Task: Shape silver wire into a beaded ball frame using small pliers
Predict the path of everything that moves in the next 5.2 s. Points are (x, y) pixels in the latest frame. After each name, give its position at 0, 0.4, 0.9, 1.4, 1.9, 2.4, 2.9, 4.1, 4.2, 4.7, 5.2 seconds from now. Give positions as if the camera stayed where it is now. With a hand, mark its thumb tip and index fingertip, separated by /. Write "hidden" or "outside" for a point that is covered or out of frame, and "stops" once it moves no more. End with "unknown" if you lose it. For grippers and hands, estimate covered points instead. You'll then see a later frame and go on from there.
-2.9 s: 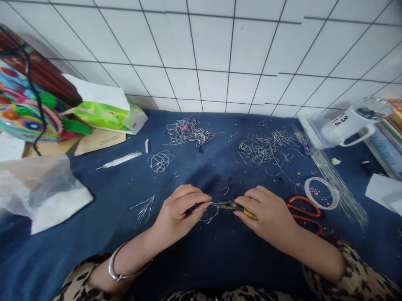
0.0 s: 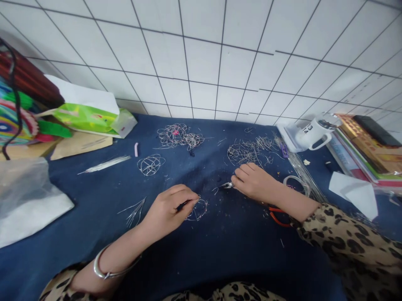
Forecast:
small yellow-handled pliers: (232, 185) (229, 185) (234, 190) (235, 180) (240, 206) (239, 206) (233, 199) (219, 189) stops
beaded silver wire ball frame: (198, 209) (198, 208) (198, 210) (199, 210) (200, 213) (198, 213) (197, 215) (203, 202) (204, 202) (203, 206) (204, 208)
small U-shaped silver wire piece: (215, 191) (215, 191) (215, 197) (218, 197) (218, 197) (218, 197) (215, 193) (201, 184) (202, 184) (202, 184) hidden
right hand: (240, 182)/(236, 180) (238, 183)/(230, 180) (237, 193)/(238, 189) (236, 185)/(241, 185) (237, 201)/(240, 216) (236, 200)/(239, 216) (234, 200)/(238, 208) (221, 194)/(222, 189) (221, 194)/(222, 189) (222, 194)/(223, 189) (218, 198)/(220, 189)

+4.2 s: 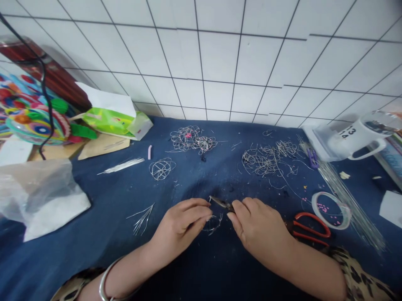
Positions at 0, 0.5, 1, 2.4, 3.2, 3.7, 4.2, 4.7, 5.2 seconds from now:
small yellow-handled pliers: (231, 207) (231, 207) (228, 208) (245, 202) (239, 202) (229, 210) (233, 216) (235, 210) (232, 212)
beaded silver wire ball frame: (212, 222) (211, 228) (212, 232) (207, 252) (208, 244) (210, 236) (200, 255) (202, 237) (203, 227)
small U-shaped silver wire piece: (210, 198) (211, 199) hidden (222, 201) (220, 200) (218, 200) (216, 200) (213, 200) (209, 205)
left hand: (204, 216)/(213, 214) (207, 218)/(214, 219) (209, 220)/(212, 218) (213, 236)/(214, 241) (211, 227)/(213, 231) (212, 221)/(214, 226) (207, 233)/(207, 237) (205, 221)/(208, 221) (204, 214)/(207, 214)
right hand: (232, 214)/(234, 206) (234, 214)/(235, 206) (229, 218)/(232, 206) (248, 205)/(253, 207) (241, 208)/(246, 204) (231, 217)/(233, 203) (231, 223)/(230, 219) (230, 216)/(232, 218) (228, 219)/(229, 216)

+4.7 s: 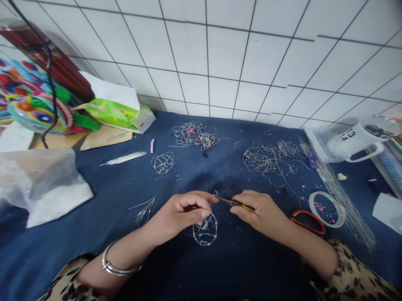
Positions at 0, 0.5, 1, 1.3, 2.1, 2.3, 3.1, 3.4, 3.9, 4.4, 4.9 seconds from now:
beaded silver wire ball frame: (205, 228) (206, 219) (204, 223) (205, 220) (203, 224) (203, 224) (201, 227) (201, 223) (201, 221) (200, 218) (201, 221)
small U-shaped silver wire piece: (216, 194) (212, 199) (212, 202) (212, 202) (212, 201) (212, 201) (211, 203) (211, 198) (212, 200) hidden hidden
left hand: (208, 213)/(210, 213) (207, 207)/(210, 207) (207, 208)/(209, 208) (206, 208)/(210, 208) (206, 208)/(212, 208) (207, 209)/(210, 210) (209, 210)/(212, 213) (208, 207)/(209, 211) (207, 205)/(208, 209) (205, 204)/(207, 207) (205, 207)/(208, 212)
right hand: (232, 210)/(233, 212) (230, 212)/(230, 210) (230, 216)/(228, 213) (230, 215)/(229, 214) (229, 215)/(227, 214) (229, 214)/(228, 214) (228, 214)/(228, 214) (229, 211)/(229, 210) (230, 212)/(230, 209) (230, 214)/(231, 206) (230, 214)/(231, 201)

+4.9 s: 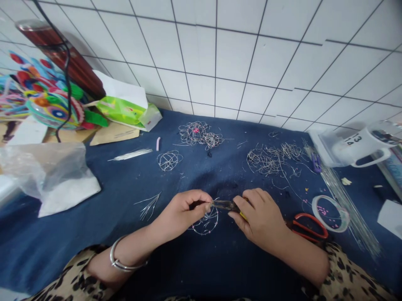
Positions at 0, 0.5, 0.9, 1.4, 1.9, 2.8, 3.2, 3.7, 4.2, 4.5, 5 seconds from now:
small yellow-handled pliers: (234, 207) (234, 207) (234, 207) (234, 208) (234, 212) (233, 209) (233, 209) (234, 210) (234, 213) (235, 209) (240, 200)
right hand: (233, 213)/(235, 201) (235, 213)/(234, 200) (236, 214)/(235, 200) (233, 214)/(233, 205) (231, 217)/(234, 221) (233, 216)/(233, 206) (235, 217)/(234, 202) (234, 217)/(233, 209) (234, 218)/(236, 219) (236, 217)/(234, 209) (242, 207)/(240, 197)

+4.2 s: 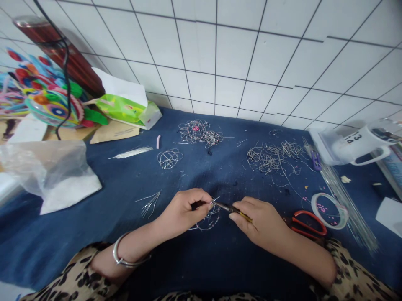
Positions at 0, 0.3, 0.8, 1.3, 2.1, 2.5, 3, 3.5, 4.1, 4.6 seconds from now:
small yellow-handled pliers: (234, 210) (235, 206) (240, 197) (237, 205) (240, 201) (240, 207) (238, 207) (244, 196) (242, 201) (242, 205)
right hand: (234, 215)/(236, 216) (236, 214)/(234, 206) (242, 204)/(240, 195) (238, 212)/(235, 202) (241, 208)/(238, 199) (241, 214)/(239, 206) (238, 213)/(236, 205) (243, 205)/(240, 195) (240, 207)/(238, 202) (242, 210)/(241, 203)

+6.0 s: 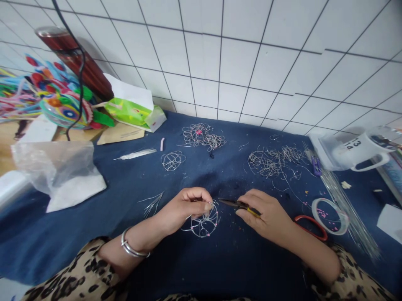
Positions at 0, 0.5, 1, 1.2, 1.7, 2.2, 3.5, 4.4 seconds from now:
small yellow-handled pliers: (241, 205) (237, 210) (236, 212) (235, 210) (240, 201) (240, 213) (242, 215) (240, 216)
left hand: (211, 205)/(211, 207) (215, 209)/(212, 213) (215, 209)/(212, 213) (215, 209)/(212, 212) (213, 205)/(211, 209) (211, 204)/(211, 210) (211, 207)/(210, 212) (210, 209)/(210, 216)
right hand: (240, 212)/(237, 205) (236, 216)/(235, 209) (233, 217)/(237, 219) (234, 216)/(233, 210) (240, 209)/(239, 200) (241, 220)/(240, 212) (242, 222)/(242, 213) (243, 227)/(243, 210)

